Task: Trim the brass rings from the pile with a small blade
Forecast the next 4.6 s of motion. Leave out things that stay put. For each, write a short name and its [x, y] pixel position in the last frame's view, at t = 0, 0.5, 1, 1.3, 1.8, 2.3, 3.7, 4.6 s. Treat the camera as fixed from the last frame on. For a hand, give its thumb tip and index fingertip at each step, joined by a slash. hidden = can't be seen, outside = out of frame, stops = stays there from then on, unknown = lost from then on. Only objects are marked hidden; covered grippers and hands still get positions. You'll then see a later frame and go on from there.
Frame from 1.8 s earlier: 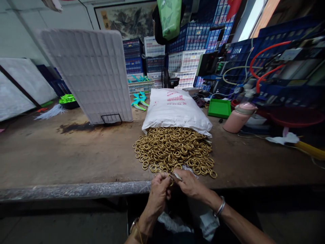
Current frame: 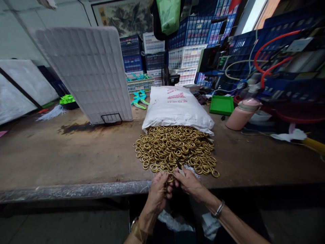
small blade with white-wrapped handle: [180, 169] [182, 170] [177, 179] [177, 179] [179, 173] [178, 177] [177, 173] [172, 168]
handful of brass rings: [166, 189] [166, 190] hidden hidden hidden hidden [161, 194] [158, 190]
left hand: [167, 172]/[169, 176] [169, 173]/[170, 178] [168, 172]/[169, 178] [169, 174]/[169, 181] [167, 174]/[166, 181] [166, 177]/[166, 183] [163, 178]/[167, 179] [160, 175]/[160, 179]
right hand: [172, 171]/[176, 180] [174, 170]/[174, 176] [180, 184]/[173, 183] [181, 186]/[174, 184] [180, 178]/[176, 179] [181, 181]/[177, 181] [172, 171]/[173, 178] [171, 169]/[169, 171]

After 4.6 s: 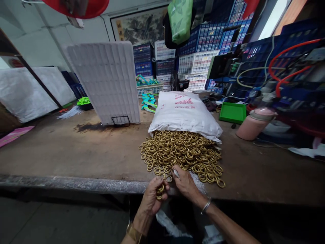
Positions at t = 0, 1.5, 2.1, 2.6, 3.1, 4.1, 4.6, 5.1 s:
small blade with white-wrapped handle: [175, 172] [187, 171] [187, 174] [187, 174] [178, 179] [176, 179] [172, 185] [167, 192]
handful of brass rings: [160, 192] hidden hidden hidden hidden hidden [136, 201] [111, 219]
brass ring: [169, 179] [179, 178] [180, 178] [180, 179] [174, 177] [170, 179] [136, 185] [111, 203]
left hand: [163, 178]/[163, 181] [179, 182]/[182, 180] [182, 178]/[182, 184] [180, 177]/[181, 184] [174, 173]/[173, 181] [171, 179]/[170, 185] [135, 182]/[138, 186] [107, 201]/[113, 205]
right hand: [175, 174]/[172, 175] [178, 173]/[178, 176] [180, 174]/[182, 182] [181, 173]/[181, 181] [180, 183]/[176, 185] [183, 187]/[175, 182] unknown

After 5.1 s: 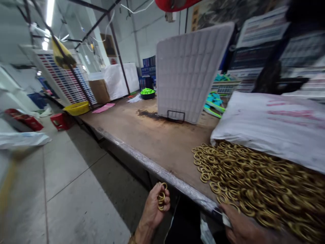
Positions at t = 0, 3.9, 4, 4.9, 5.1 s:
small blade with white-wrapped handle: [225, 219] outside outside outside outside
right hand: [230, 220]/[218, 207] outside outside outside outside

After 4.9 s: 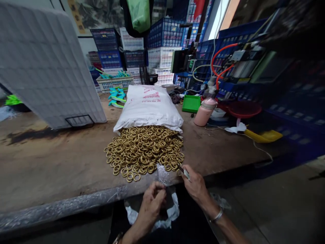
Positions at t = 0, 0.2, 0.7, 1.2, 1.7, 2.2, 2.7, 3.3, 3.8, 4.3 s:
small blade with white-wrapped handle: [185, 173] [175, 184] [167, 184] [168, 181] [161, 193] [156, 171] [154, 166] [160, 168] [158, 171] [153, 181]
brass ring: [179, 173] [166, 183] [160, 188] [159, 190] [154, 192] [148, 197] [142, 200] hidden hidden hidden
brass ring: hidden hidden hidden hidden hidden hidden hidden [152, 177] [150, 178] [146, 178]
left hand: [166, 189]/[164, 189] [166, 184]/[166, 183] [159, 190]/[160, 196] [157, 191]/[158, 197] [156, 189]/[154, 196] [149, 195]/[150, 202] [142, 183]/[144, 192] [149, 180]/[154, 179] [149, 178]/[151, 184] [145, 178]/[146, 184]
right hand: [183, 173]/[180, 171] [171, 182]/[169, 181] [159, 185]/[162, 193] [161, 183]/[161, 194] [168, 198]/[160, 194] [162, 175]/[156, 169] [158, 167]/[154, 167] [153, 171]/[153, 175] [151, 172]/[153, 181] [157, 186]/[151, 185]

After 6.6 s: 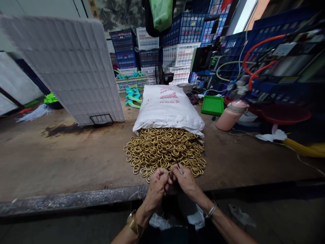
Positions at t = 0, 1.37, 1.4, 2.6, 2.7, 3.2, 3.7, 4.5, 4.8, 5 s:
small blade with white-wrapped handle: [180, 169] [172, 170] [172, 170] [173, 170] [172, 173] [175, 173] [174, 175] [165, 172] [172, 169] [174, 168]
brass ring: [171, 175] [163, 177] [163, 177] [165, 182] [165, 182] [165, 181] [174, 199] hidden hidden hidden
handful of brass rings: hidden hidden hidden hidden hidden hidden hidden [154, 199] [156, 191] hidden
left hand: [168, 172]/[168, 176] [160, 172]/[159, 179] [160, 173]/[159, 179] [165, 176]/[165, 180] [165, 176]/[165, 179] [165, 176]/[164, 179] [172, 188]/[171, 193] [158, 182]/[161, 183] [160, 173]/[159, 179] [161, 167]/[160, 170]
right hand: [173, 168]/[173, 175] [164, 172]/[163, 175] [165, 172]/[164, 175] [166, 170]/[168, 177] [166, 171]/[167, 176] [171, 173]/[171, 179] [178, 181]/[173, 178] [168, 174]/[164, 171] [168, 168]/[167, 170] [170, 167]/[170, 173]

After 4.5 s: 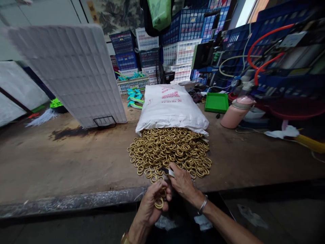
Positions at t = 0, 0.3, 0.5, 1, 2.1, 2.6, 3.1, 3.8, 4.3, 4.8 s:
small blade with white-wrapped handle: [170, 172] [176, 169] [178, 168] [178, 172] [181, 165] [180, 167] stops
handful of brass rings: [159, 200] [161, 192] hidden hidden hidden hidden hidden hidden hidden hidden
left hand: [162, 183]/[165, 184] [164, 174]/[163, 180] [166, 168]/[164, 171] [168, 170]/[169, 170] [168, 169]/[170, 173] [168, 171]/[169, 170] [167, 172]/[170, 173] [157, 169]/[159, 170] [162, 169]/[164, 168] [169, 170]/[169, 178]
right hand: [173, 174]/[169, 171] [172, 168]/[171, 170] [174, 167]/[174, 173] [171, 170]/[173, 177] [174, 164]/[175, 175] [172, 168]/[174, 174] stops

